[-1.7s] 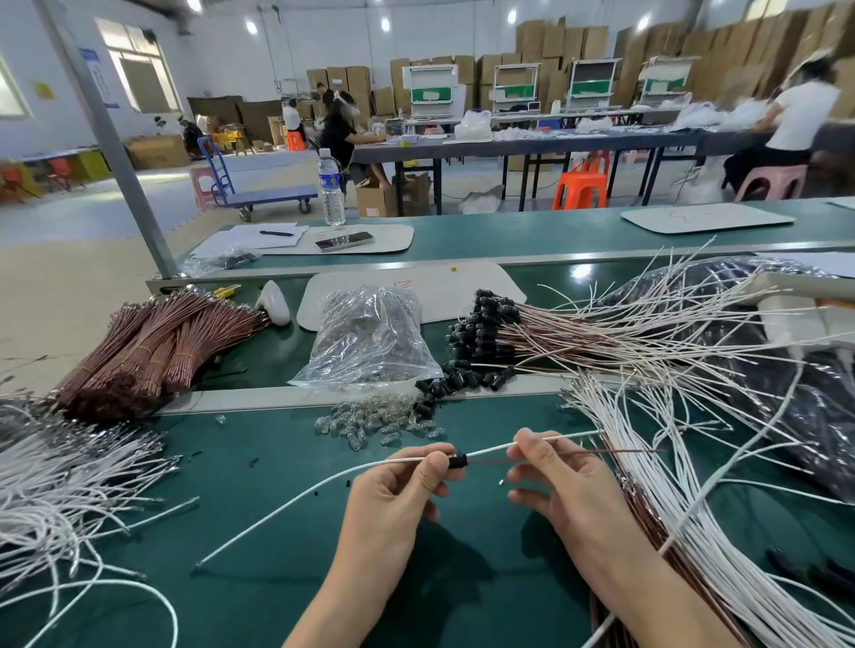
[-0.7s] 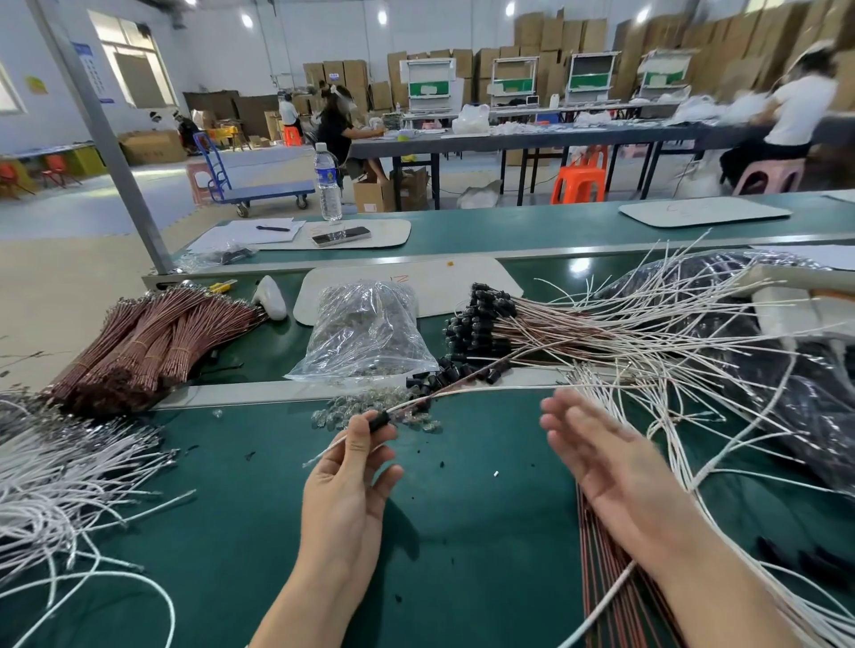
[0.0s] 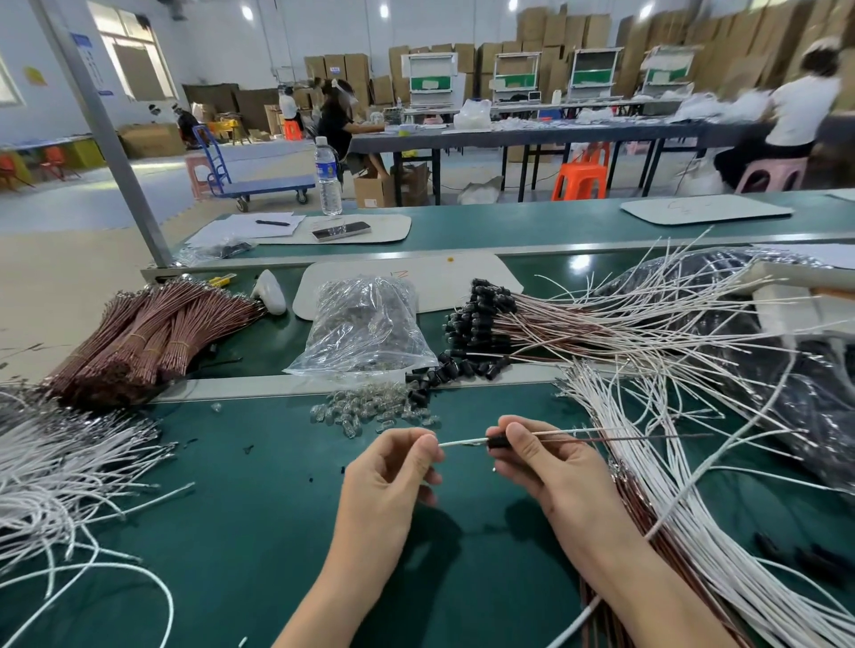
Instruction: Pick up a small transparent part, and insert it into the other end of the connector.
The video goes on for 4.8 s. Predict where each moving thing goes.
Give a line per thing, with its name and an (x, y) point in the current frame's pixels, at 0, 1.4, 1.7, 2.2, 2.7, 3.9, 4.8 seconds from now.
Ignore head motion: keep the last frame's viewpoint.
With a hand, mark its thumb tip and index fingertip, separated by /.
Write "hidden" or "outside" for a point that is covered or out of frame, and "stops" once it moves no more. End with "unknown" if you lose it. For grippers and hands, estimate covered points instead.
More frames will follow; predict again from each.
white wire: (588, 430) (597, 440) (588, 443) (584, 453) (585, 452) (578, 446) (569, 440)
black connector: (498, 441) (488, 453) (483, 458) (487, 459) (486, 459) (495, 457) (496, 454)
left hand: (431, 442)/(440, 449) (443, 456)/(452, 458) (448, 460)/(455, 463) (451, 464)/(457, 467) (455, 466)/(457, 476) (460, 475)/(466, 483) (460, 476)/(468, 481)
right hand: (512, 429)/(496, 419) (501, 439)/(482, 425) (495, 445)/(476, 422) (468, 469)/(465, 443) (468, 472)/(468, 437) (466, 470)/(480, 419) (468, 466)/(469, 437)

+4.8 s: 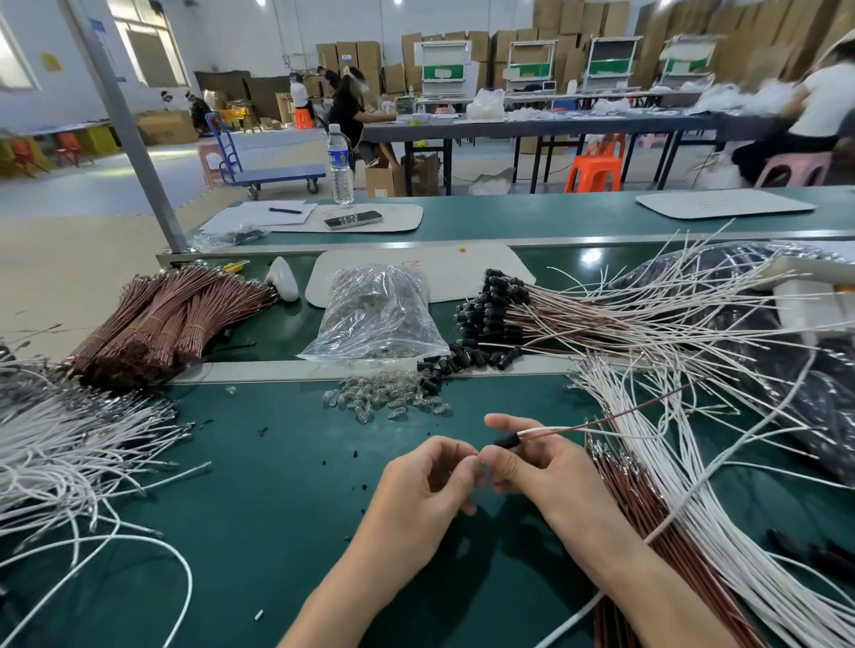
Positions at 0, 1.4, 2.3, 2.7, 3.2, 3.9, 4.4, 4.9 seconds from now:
white wire: (581, 429) (596, 431) (604, 428) (602, 429) (600, 428) (592, 424) stops
black connector: (508, 441) (531, 430) (544, 422) (540, 423) (540, 423) (538, 425) (537, 425) (532, 430)
brown wire: (594, 422) (616, 433) (632, 435) (629, 434) (628, 434) (627, 429) (618, 433) (616, 435)
small transparent part: hidden hidden (446, 424) (491, 434) (496, 438) (495, 442) (498, 441) (491, 444)
left hand: (471, 461)/(479, 467) (367, 433)/(370, 409) (442, 432)/(451, 414) (488, 447)/(490, 426) (492, 451)/(489, 431) (495, 451)/(494, 435) (496, 449)/(496, 436) (497, 458)/(500, 439)
right hand: (479, 452)/(481, 424) (502, 434)/(491, 432) (514, 426)/(499, 427) (511, 426)/(495, 431) (510, 426)/(496, 429) (509, 428)/(495, 426) (510, 431)/(492, 429) (500, 430)/(487, 435)

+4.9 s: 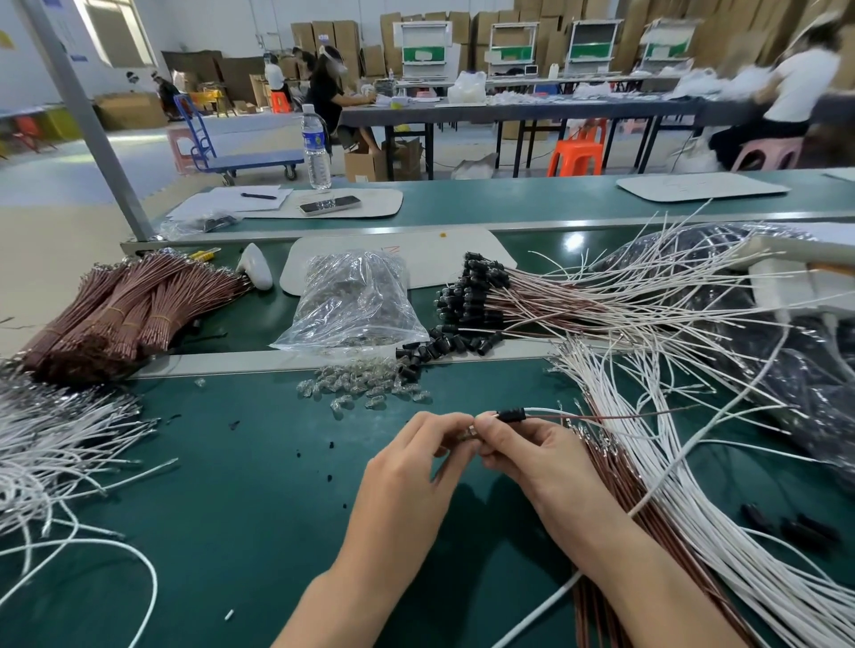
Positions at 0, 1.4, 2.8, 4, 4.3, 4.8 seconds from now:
black connector: (510, 415) (492, 411) (480, 421) (495, 406) (481, 415) (481, 418)
brown wire: (594, 418) (567, 409) (578, 409) (575, 400) (573, 405) (576, 408)
small transparent part: (469, 432) (456, 420) (461, 427) stops
left hand: (475, 445)/(478, 425) (458, 433)/(461, 423) stops
right hand: (478, 417)/(466, 422) (500, 408)/(474, 399) (489, 414)/(455, 406) (500, 408)/(470, 391) (483, 415)/(456, 404) (484, 416)/(456, 404)

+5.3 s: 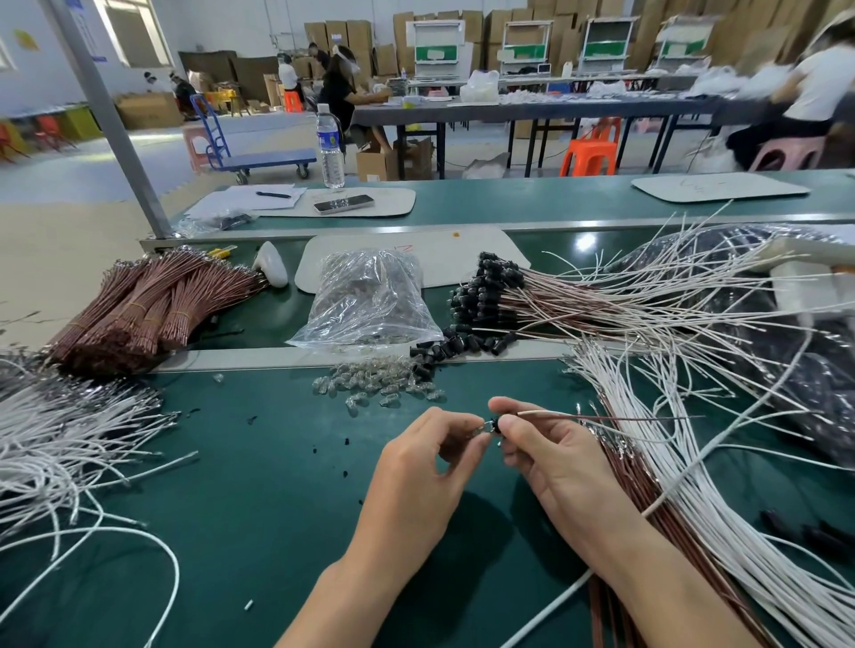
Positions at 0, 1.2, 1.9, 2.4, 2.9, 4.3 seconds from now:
white wire: (574, 418) (609, 428) (581, 426) (585, 425) (614, 439) (586, 433)
black connector: (498, 425) (472, 417) (452, 429) (455, 426) (479, 420) (444, 433)
brown wire: (594, 420) (582, 423) (588, 425) (578, 424) (593, 431) (572, 434)
left hand: (485, 440)/(485, 427) (473, 421)/(465, 438) (472, 426)/(442, 462) (473, 429)/(448, 457) (487, 428)/(473, 430) (460, 423)/(441, 460)
right hand: (495, 425)/(486, 410) (496, 422)/(492, 410) (495, 430)/(486, 426) (504, 423)/(487, 423) (499, 414)/(488, 423) (477, 434)/(457, 430)

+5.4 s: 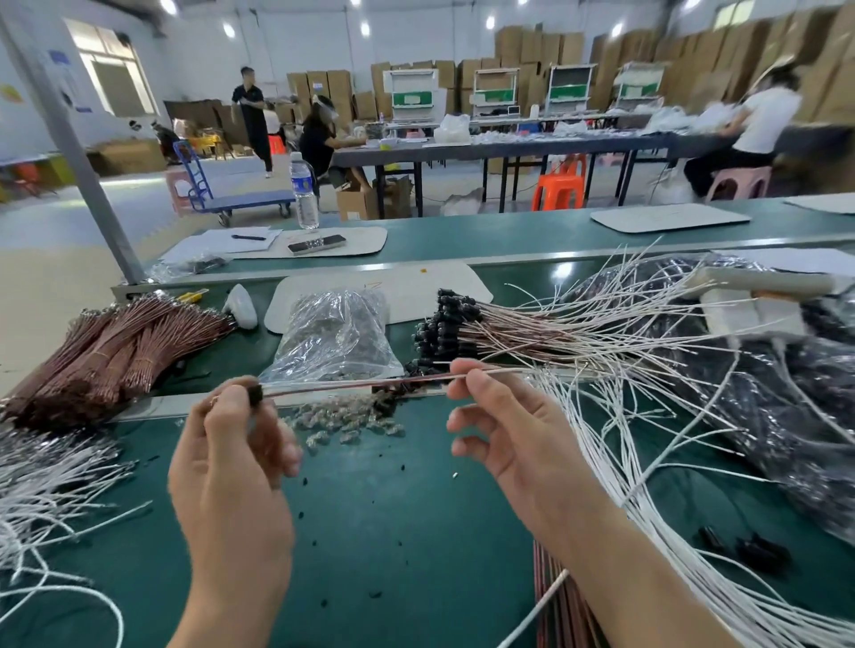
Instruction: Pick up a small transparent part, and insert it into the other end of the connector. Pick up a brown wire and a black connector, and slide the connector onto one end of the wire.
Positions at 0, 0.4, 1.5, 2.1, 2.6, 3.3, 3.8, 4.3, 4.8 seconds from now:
white wire: (394, 383) (546, 266) hidden hidden hidden hidden hidden hidden hidden
black connector: (254, 394) (440, 238) hidden hidden hidden hidden hidden hidden hidden
brown wire: hidden hidden (541, 440) (460, 396) (359, 413) (318, 415) (342, 413) (355, 415) (420, 498)
black connector: hidden hidden hidden hidden hidden (433, 374) (441, 386) (450, 432) (445, 437)
left hand: (241, 383)/(258, 394) (437, 235)/(446, 248) (543, 438)/(559, 451) (436, 390)/(450, 383) (332, 405)/(348, 403) (285, 415)/(297, 412) (312, 404)/(324, 403) (326, 406)/(339, 405) (420, 438)/(432, 445)
right hand: (468, 380)/(446, 369) (555, 246)/(547, 265) (531, 341)/(514, 331) (477, 393)/(464, 385) (418, 431)/(412, 425) (428, 373)/(433, 360) (436, 389)/(433, 387) (451, 438)/(439, 424) (449, 446)/(433, 427)

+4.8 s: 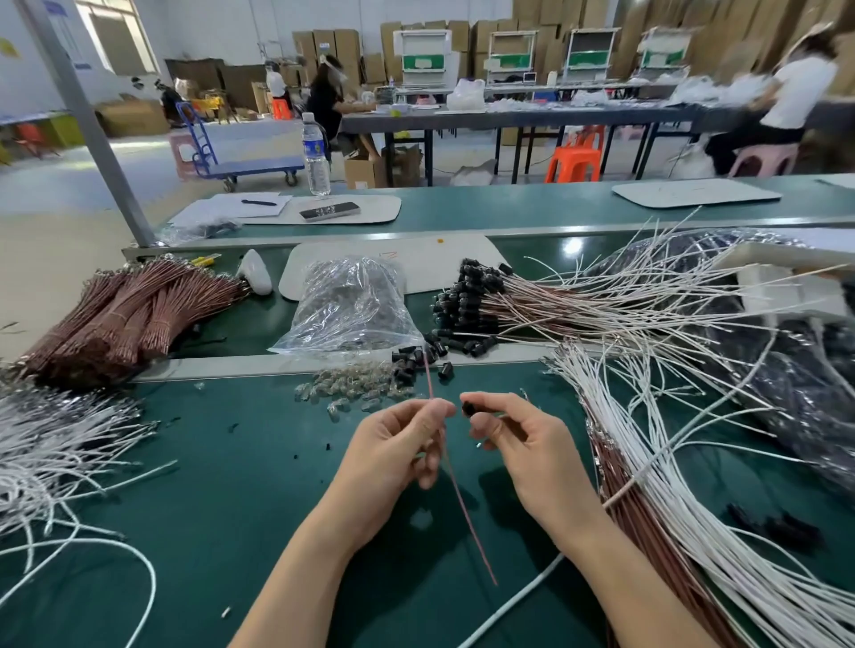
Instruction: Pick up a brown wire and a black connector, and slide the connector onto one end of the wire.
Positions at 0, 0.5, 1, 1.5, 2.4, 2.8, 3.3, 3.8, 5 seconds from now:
brown wire: (448, 468) (462, 466) (458, 457) (463, 463) (463, 467) (401, 403) (391, 400) stops
black connector: (472, 408) (462, 419) (488, 398) (478, 415) (474, 418) (483, 407) (499, 400) (494, 406) (484, 409)
left hand: (448, 408)/(458, 416) (446, 411)/(456, 430) (433, 400)/(439, 419) (459, 412)/(465, 436) (456, 418)/(459, 450) (375, 388)/(390, 380) (349, 391)/(364, 381) (351, 390)/(368, 380) (356, 388)/(374, 378)
right hand: (475, 417)/(460, 397) (459, 431)/(453, 411) (479, 411)/(485, 392) (465, 426)/(471, 409) (477, 431)/(463, 417) (483, 419)/(471, 399) (493, 410)/(485, 385) (488, 417)/(477, 390) (485, 421)/(480, 380)

